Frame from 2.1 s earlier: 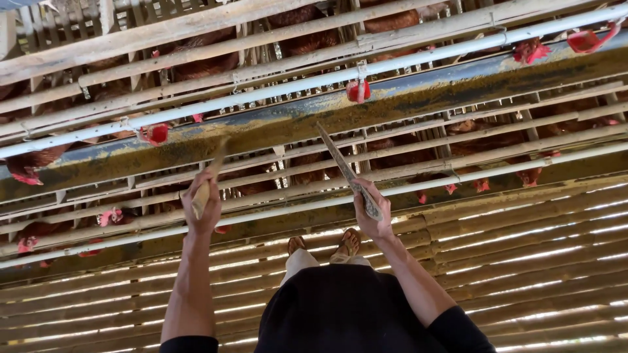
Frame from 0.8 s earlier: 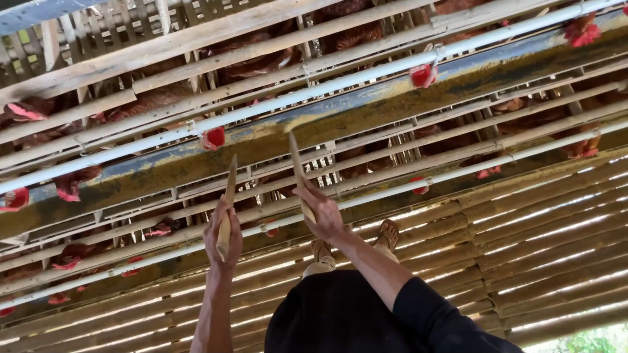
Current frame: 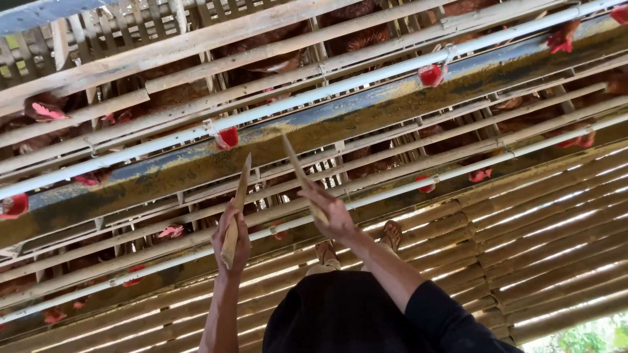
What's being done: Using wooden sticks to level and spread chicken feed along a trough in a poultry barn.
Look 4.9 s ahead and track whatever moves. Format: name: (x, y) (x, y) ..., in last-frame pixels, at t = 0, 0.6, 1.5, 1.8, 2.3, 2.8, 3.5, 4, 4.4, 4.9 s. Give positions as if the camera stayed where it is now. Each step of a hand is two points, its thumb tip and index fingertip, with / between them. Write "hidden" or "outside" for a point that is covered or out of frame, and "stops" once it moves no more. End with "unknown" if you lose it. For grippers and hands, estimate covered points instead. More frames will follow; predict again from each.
light tan wooden stick: (237, 210) (272, 183) (266, 195) (303, 182) (247, 205) (211, 215) (180, 224) (179, 229) stops
grey-brown wooden stick: (304, 180) (334, 173) (433, 149) (413, 158) (418, 150) (339, 157) (289, 168) (234, 195) (259, 187) (335, 153)
left hand: (240, 217)/(241, 214) (276, 189)/(277, 185) (271, 201)/(272, 198) (307, 182)/(305, 178) (255, 204)/(255, 199) (215, 215)/(211, 204) (182, 225)/(181, 213) (183, 236)/(182, 225) (178, 239)/(178, 229) (174, 235)/(177, 224)
right hand: (311, 209)/(292, 192) (344, 192)/(328, 181) (436, 175)/(425, 160) (419, 182)/(408, 169) (422, 168)/(410, 158) (342, 168)/(334, 157) (295, 184)/(279, 173) (243, 221)/(225, 212) (259, 211)/(242, 200) (333, 157)/(322, 145)

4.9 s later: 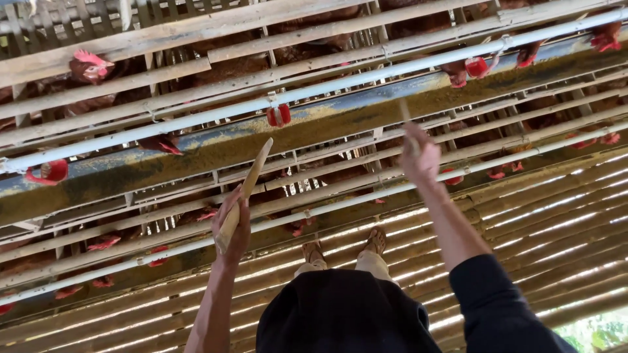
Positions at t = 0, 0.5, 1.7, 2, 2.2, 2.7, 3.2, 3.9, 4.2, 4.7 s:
light tan wooden stick: (244, 194) (247, 194) (223, 208) (233, 195) (237, 199) (254, 187) (270, 174) (283, 179) (234, 193) (274, 177)
grey-brown wooden stick: (410, 127) (418, 125) (306, 162) (278, 179) (344, 149) (343, 151) (400, 158) (402, 156) (404, 157) (403, 161)
left hand: (243, 202)/(246, 191) (247, 204)/(248, 192) (226, 217)/(225, 205) (234, 203)/(236, 193) (239, 205)/(240, 195) (257, 191)/(258, 183) (252, 178)/(254, 172) (285, 185)/(284, 181) (243, 194)/(243, 186) (274, 182)/(271, 179)
right hand: (409, 131)/(395, 120) (418, 132)/(408, 123) (306, 191)/(291, 180) (290, 204)/(268, 194) (342, 160)/(327, 151) (348, 159)/(336, 151) (409, 167)/(402, 157) (411, 171)/(406, 160) (411, 174)/(407, 164) (409, 181)/(403, 170)

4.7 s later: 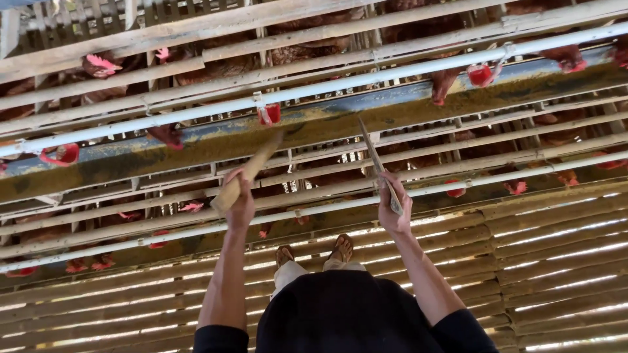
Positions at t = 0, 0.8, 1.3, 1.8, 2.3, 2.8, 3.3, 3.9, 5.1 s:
light tan wooden stick: (248, 173) (192, 187) (128, 205) (143, 201) (140, 197) (126, 198) (124, 199) (129, 199) (184, 176)
grey-brown wooden stick: (379, 166) (325, 159) (208, 182) (185, 184) (271, 148) (235, 156) (212, 162) (243, 160) (261, 167)
left hand: (249, 177)/(246, 174) (198, 195)/(197, 187) (133, 211)/(131, 205) (149, 209)/(148, 202) (143, 206)/(143, 198) (127, 204)/(129, 195) (128, 206)/(129, 197) (134, 209)/(134, 200) (182, 178)/(185, 176)
right hand: (384, 186)/(377, 175) (324, 182)/(313, 166) (218, 211)/(198, 193) (193, 203)/(176, 194) (272, 154)/(263, 152) (235, 161)/(224, 159) (212, 164)/(201, 163) (256, 163)/(241, 155) (266, 175)/(255, 167)

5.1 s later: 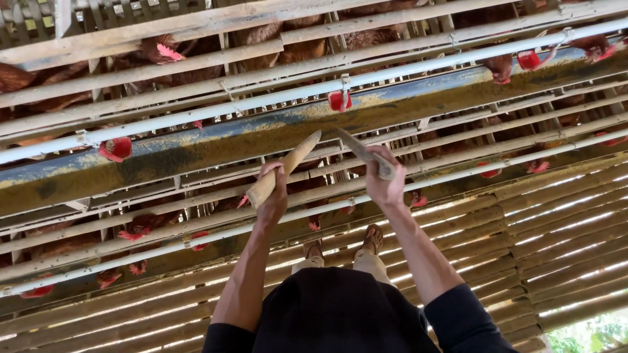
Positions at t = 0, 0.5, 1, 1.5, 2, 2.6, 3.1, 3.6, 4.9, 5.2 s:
light tan wooden stick: (285, 168) (196, 200) (272, 169) (233, 186) (211, 201) (248, 188) (177, 214) (237, 191) (309, 170) (267, 176)
grey-brown wooden stick: (365, 154) (359, 161) (338, 167) (364, 167) (364, 172) (362, 169) (374, 147) (314, 166) (411, 158) (418, 162)
left hand: (283, 170)/(286, 168) (201, 202)/(202, 197) (274, 172)/(276, 169) (239, 193)/(235, 184) (220, 202)/(219, 196) (257, 194)/(257, 188) (181, 220)/(178, 216) (238, 195)/(239, 190) (308, 171)/(306, 166) (266, 170)/(263, 168)
right hand: (369, 162)/(360, 154) (364, 177)/(354, 165) (344, 186)/(332, 175) (368, 187)/(361, 175) (368, 194)/(360, 181) (365, 194)/(357, 179) (372, 173)/(362, 156) (323, 181)/(311, 170) (419, 173)/(412, 163) (428, 176)/(422, 167)

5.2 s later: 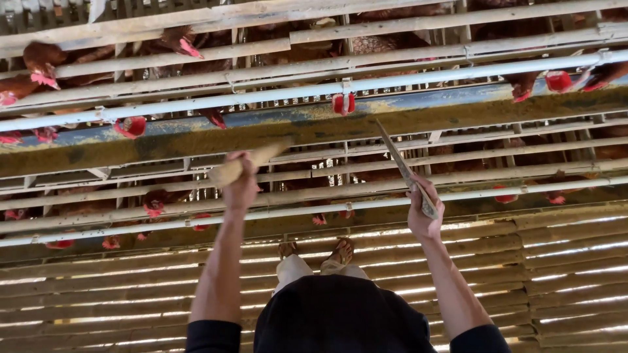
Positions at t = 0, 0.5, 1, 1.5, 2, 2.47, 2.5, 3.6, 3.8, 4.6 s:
light tan wooden stick: (250, 163) (251, 157) (174, 166) (137, 185) (95, 201) (108, 196) (108, 195) (125, 189) (123, 189) (123, 195)
grey-brown wooden stick: (406, 171) (387, 173) (346, 181) (259, 170) (209, 162) (142, 179) (148, 177) (219, 165) (189, 170) (228, 155)
left hand: (249, 156)/(248, 154) (251, 155)/(250, 148) (178, 168)/(176, 161) (146, 188)/(145, 184) (100, 204)/(99, 197) (112, 202)/(109, 195) (112, 201)/(109, 194) (128, 196)/(128, 190) (126, 195)/(125, 188) (126, 204)/(122, 198)
right hand: (415, 187)/(410, 176) (389, 196)/(387, 184) (346, 208)/(343, 193) (260, 189)/(247, 178) (211, 181)/(195, 167) (152, 197)/(134, 187) (159, 194)/(143, 184) (216, 193)/(202, 179) (192, 199)/(176, 186) (227, 163)/(215, 156)

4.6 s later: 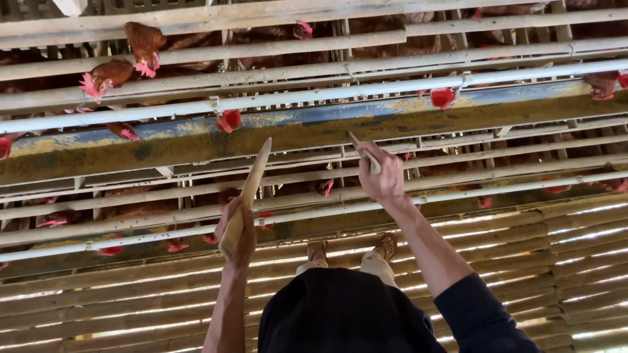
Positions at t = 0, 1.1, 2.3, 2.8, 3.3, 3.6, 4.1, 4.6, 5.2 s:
light tan wooden stick: (246, 197) (312, 164) (282, 177) (267, 177) (200, 194) (223, 189) (166, 206) (153, 205) (137, 202)
grey-brown wooden stick: (364, 153) (433, 161) (453, 174) (448, 176) (429, 175) (368, 168) (226, 188) (198, 191) (239, 175)
left hand: (250, 207)/(246, 200) (308, 171)/(305, 163) (291, 183)/(288, 177) (271, 179)/(271, 172) (209, 191)/(210, 185) (228, 197)/(228, 188) (170, 210)/(169, 201) (159, 213)/(157, 204) (144, 201)/(145, 196)
right hand: (361, 161)/(351, 154) (438, 176)/(434, 162) (463, 187)/(459, 176) (456, 192)/(454, 180) (431, 195)/(432, 182) (371, 188)/(366, 176) (237, 213)/(214, 202) (210, 209)/(191, 201) (239, 179)/(226, 171)

